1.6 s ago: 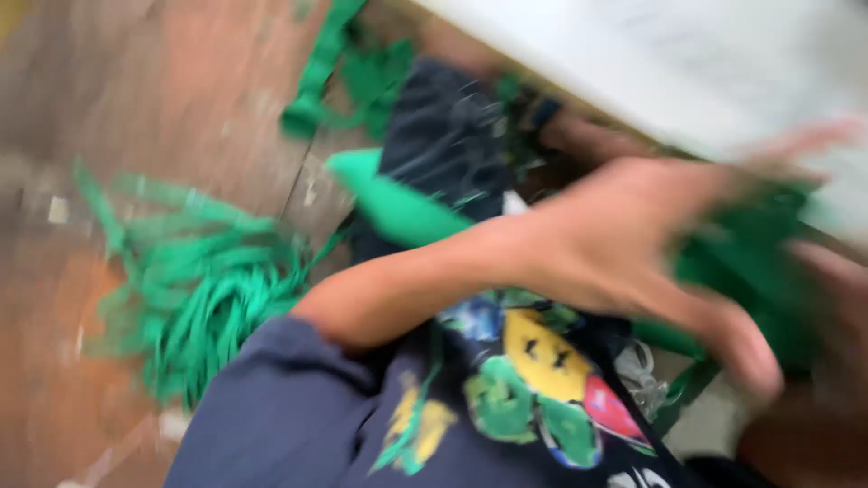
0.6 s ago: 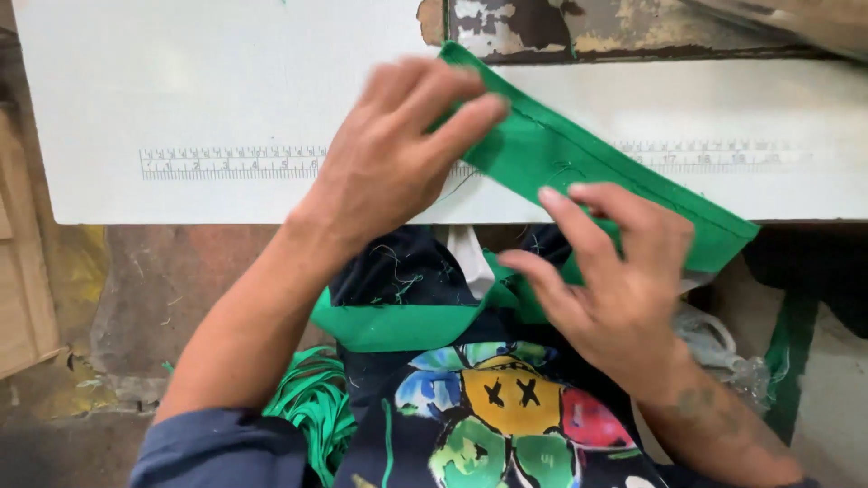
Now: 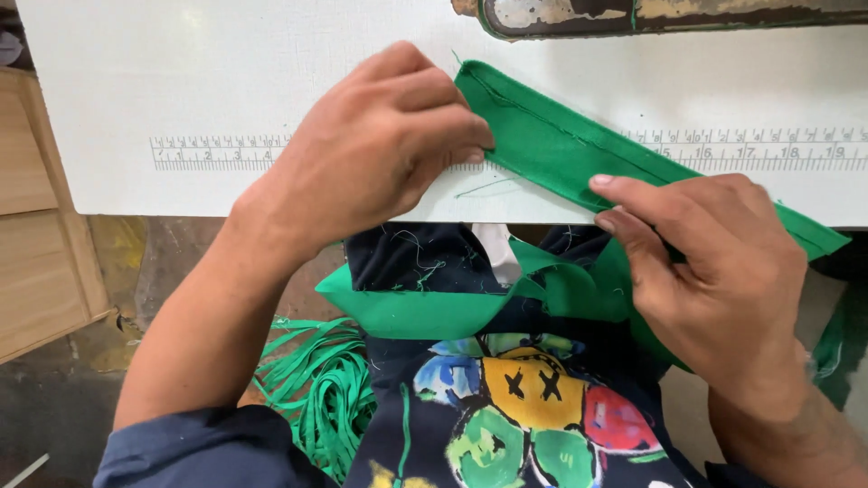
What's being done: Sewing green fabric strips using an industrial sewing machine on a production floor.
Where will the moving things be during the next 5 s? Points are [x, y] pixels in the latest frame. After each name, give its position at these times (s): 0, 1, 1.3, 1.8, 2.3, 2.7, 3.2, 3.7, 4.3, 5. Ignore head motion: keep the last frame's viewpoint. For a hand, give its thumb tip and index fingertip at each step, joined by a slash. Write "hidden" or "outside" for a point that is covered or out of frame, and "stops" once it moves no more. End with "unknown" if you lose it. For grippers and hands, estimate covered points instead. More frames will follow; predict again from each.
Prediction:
long green fabric strip: [597, 169] [566, 146] [566, 150] [485, 83] [480, 217] [544, 236] [572, 207] [571, 220] [570, 217] [578, 231]
left hand: [487, 144]/[481, 145] [529, 225]/[501, 162] [523, 223]/[488, 155] [458, 101]/[421, 57] [459, 156]/[441, 73] [551, 222]/[531, 120] [574, 225]/[554, 115] [571, 211]/[555, 133] [574, 210]/[566, 114] [580, 231]/[550, 141]
right hand: [605, 215]/[601, 187] [623, 210]/[540, 180] [626, 205]/[541, 189] [522, 176]/[455, 118] [493, 301]/[475, 271] [570, 277]/[559, 255] [644, 231]/[666, 248] [599, 250]/[602, 217] [659, 153]/[668, 104] [582, 212]/[605, 107]

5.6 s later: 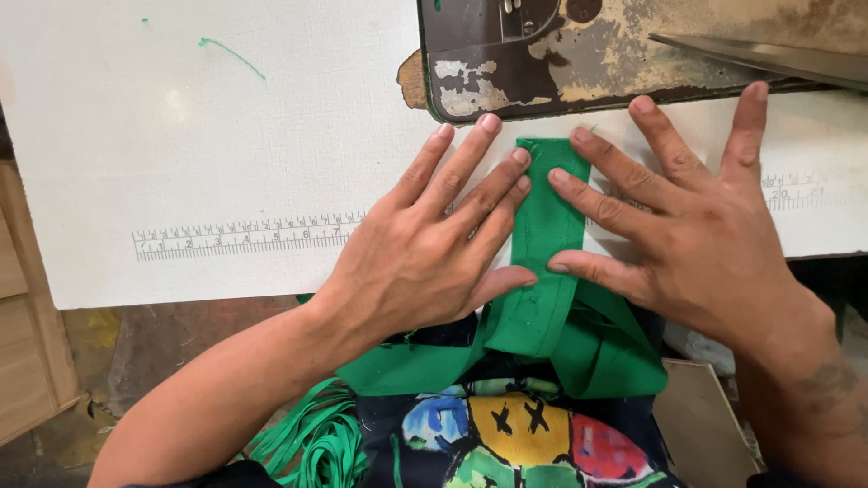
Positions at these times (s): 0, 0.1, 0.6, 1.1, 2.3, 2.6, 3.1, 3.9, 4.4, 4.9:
long green fabric strip: [542, 285] [541, 288] [540, 294] [530, 309] [550, 274] [541, 252] [554, 216] [538, 250] [547, 268] [540, 253]
left hand: [545, 283]/[521, 181] [544, 281]/[523, 176] [535, 278]/[522, 184] [536, 273]/[528, 182] [554, 266]/[527, 173] [548, 254]/[530, 143] [534, 147]/[515, 25] [507, 295]/[478, 256] [532, 325]/[522, 295] [510, 254]/[530, 205]
right hand: [549, 269]/[541, 171] [546, 266]/[555, 165] [565, 334]/[574, 335] [539, 282]/[543, 253] [530, 236]/[538, 151] [521, 223]/[529, 120] [535, 103]/[524, 13] [543, 271]/[605, 180] [559, 309]/[531, 249] [539, 321]/[522, 253]

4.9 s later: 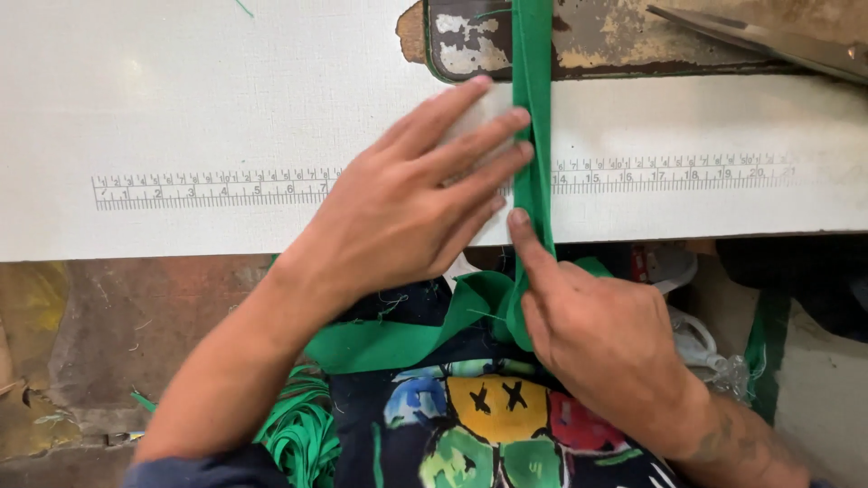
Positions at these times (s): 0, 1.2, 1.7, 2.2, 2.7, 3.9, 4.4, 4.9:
long green fabric strip: [534, 217] [533, 215] [533, 185] [541, 182] [541, 227] [531, 260] [535, 244] [532, 225]
left hand: [507, 213]/[529, 164] [512, 261]/[527, 186] [505, 203]/[520, 129] [502, 126]/[521, 52] [499, 283]/[487, 257] [507, 237]/[530, 165] [510, 233]/[526, 168] [507, 256]/[527, 192]
right hand: [528, 289]/[515, 218] [517, 222]/[521, 132] [515, 168]/[521, 69] [528, 89]/outside [531, 259]/[589, 177] [501, 409]/[497, 333] [529, 201]/[532, 118] [520, 223]/[525, 139]

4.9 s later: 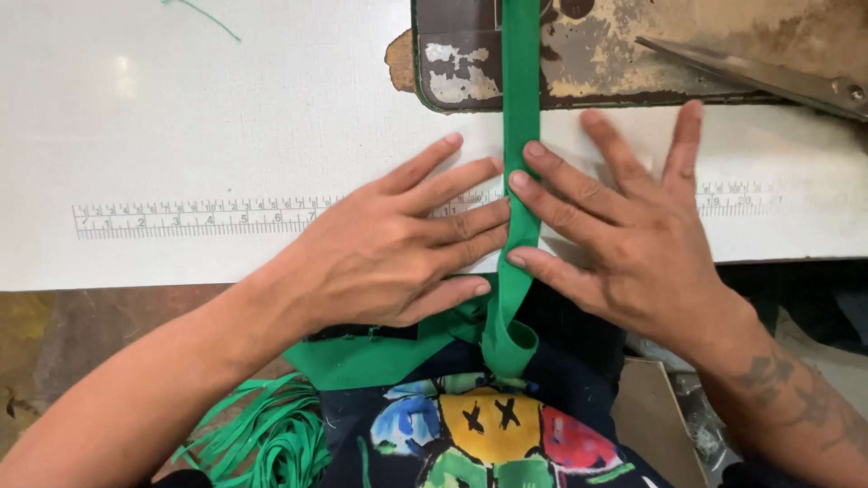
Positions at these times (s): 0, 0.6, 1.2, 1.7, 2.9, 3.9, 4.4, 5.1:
long green fabric strip: [518, 258] [518, 200] [492, 259] [595, 300] [527, 260] [529, 256] [530, 239] [524, 202]
left hand: [493, 291]/[513, 224] [489, 177]/[514, 107] [476, 177]/[476, 145] [489, 417]/[492, 405] [515, 268]/[501, 248] [507, 251]/[518, 191] [506, 270]/[516, 208] [503, 168]/[510, 88]
right hand: [507, 252]/[510, 172] [521, 141]/[509, 56] [486, 199]/[535, 133] [771, 210]/[783, 189] [526, 323]/[515, 253] [525, 213]/[525, 124] [511, 257]/[517, 167] [509, 143]/[514, 53]

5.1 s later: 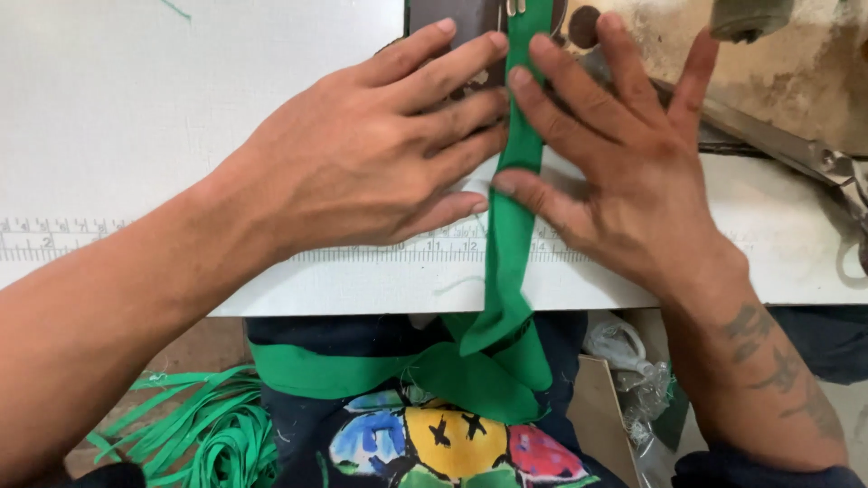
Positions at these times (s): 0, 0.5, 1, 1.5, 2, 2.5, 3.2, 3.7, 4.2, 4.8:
long green fabric strip: [510, 244] [505, 293] [509, 341] [517, 296] [513, 321] [508, 312] [513, 262] [502, 248] [489, 284] [512, 336]
left hand: [490, 207]/[504, 120] [442, 311]/[423, 293] [482, 382]/[453, 327] [477, 376]/[479, 361] [485, 306]/[513, 238] [490, 302]/[505, 237] [495, 281]/[494, 191] [490, 220]/[494, 105] [314, 402]/[329, 373] [483, 373]/[475, 339]
right hand: [497, 176]/[512, 82] [511, 316]/[591, 217] [518, 328]/[546, 286] [502, 337]/[493, 288] [525, 425]/[529, 358] [500, 266]/[516, 179] [494, 229]/[510, 132] [492, 145]/[493, 51] [480, 282]/[557, 191] [517, 347]/[550, 292]

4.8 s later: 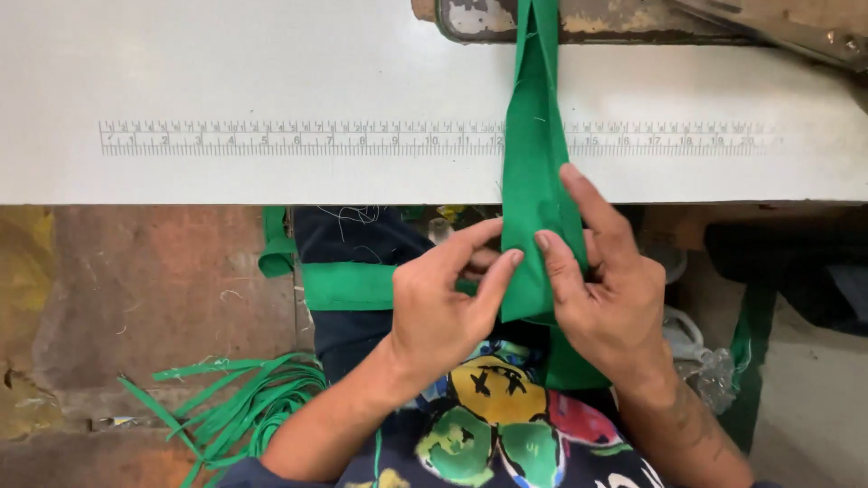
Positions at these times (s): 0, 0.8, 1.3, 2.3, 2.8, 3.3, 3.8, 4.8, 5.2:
long green fabric strip: [540, 224] [541, 198] [535, 198] [536, 160] [541, 161] [542, 196] [545, 191] [541, 198] [539, 198]
left hand: [514, 259]/[505, 225] [516, 203]/[536, 146] [513, 203]/[530, 137] [515, 165]/[522, 95] [518, 101]/[531, 25] [510, 251]/[497, 213] [526, 259]/[522, 227] [517, 198]/[538, 133] [517, 196]/[533, 140]
right hand: [546, 241]/[573, 178] [518, 293]/[506, 223] [544, 147]/[542, 64] [528, 125]/[525, 36] [540, 54]/outside [536, 217]/[582, 147] [549, 230]/[522, 181] [546, 149]/[545, 64] [531, 160]/[532, 71]

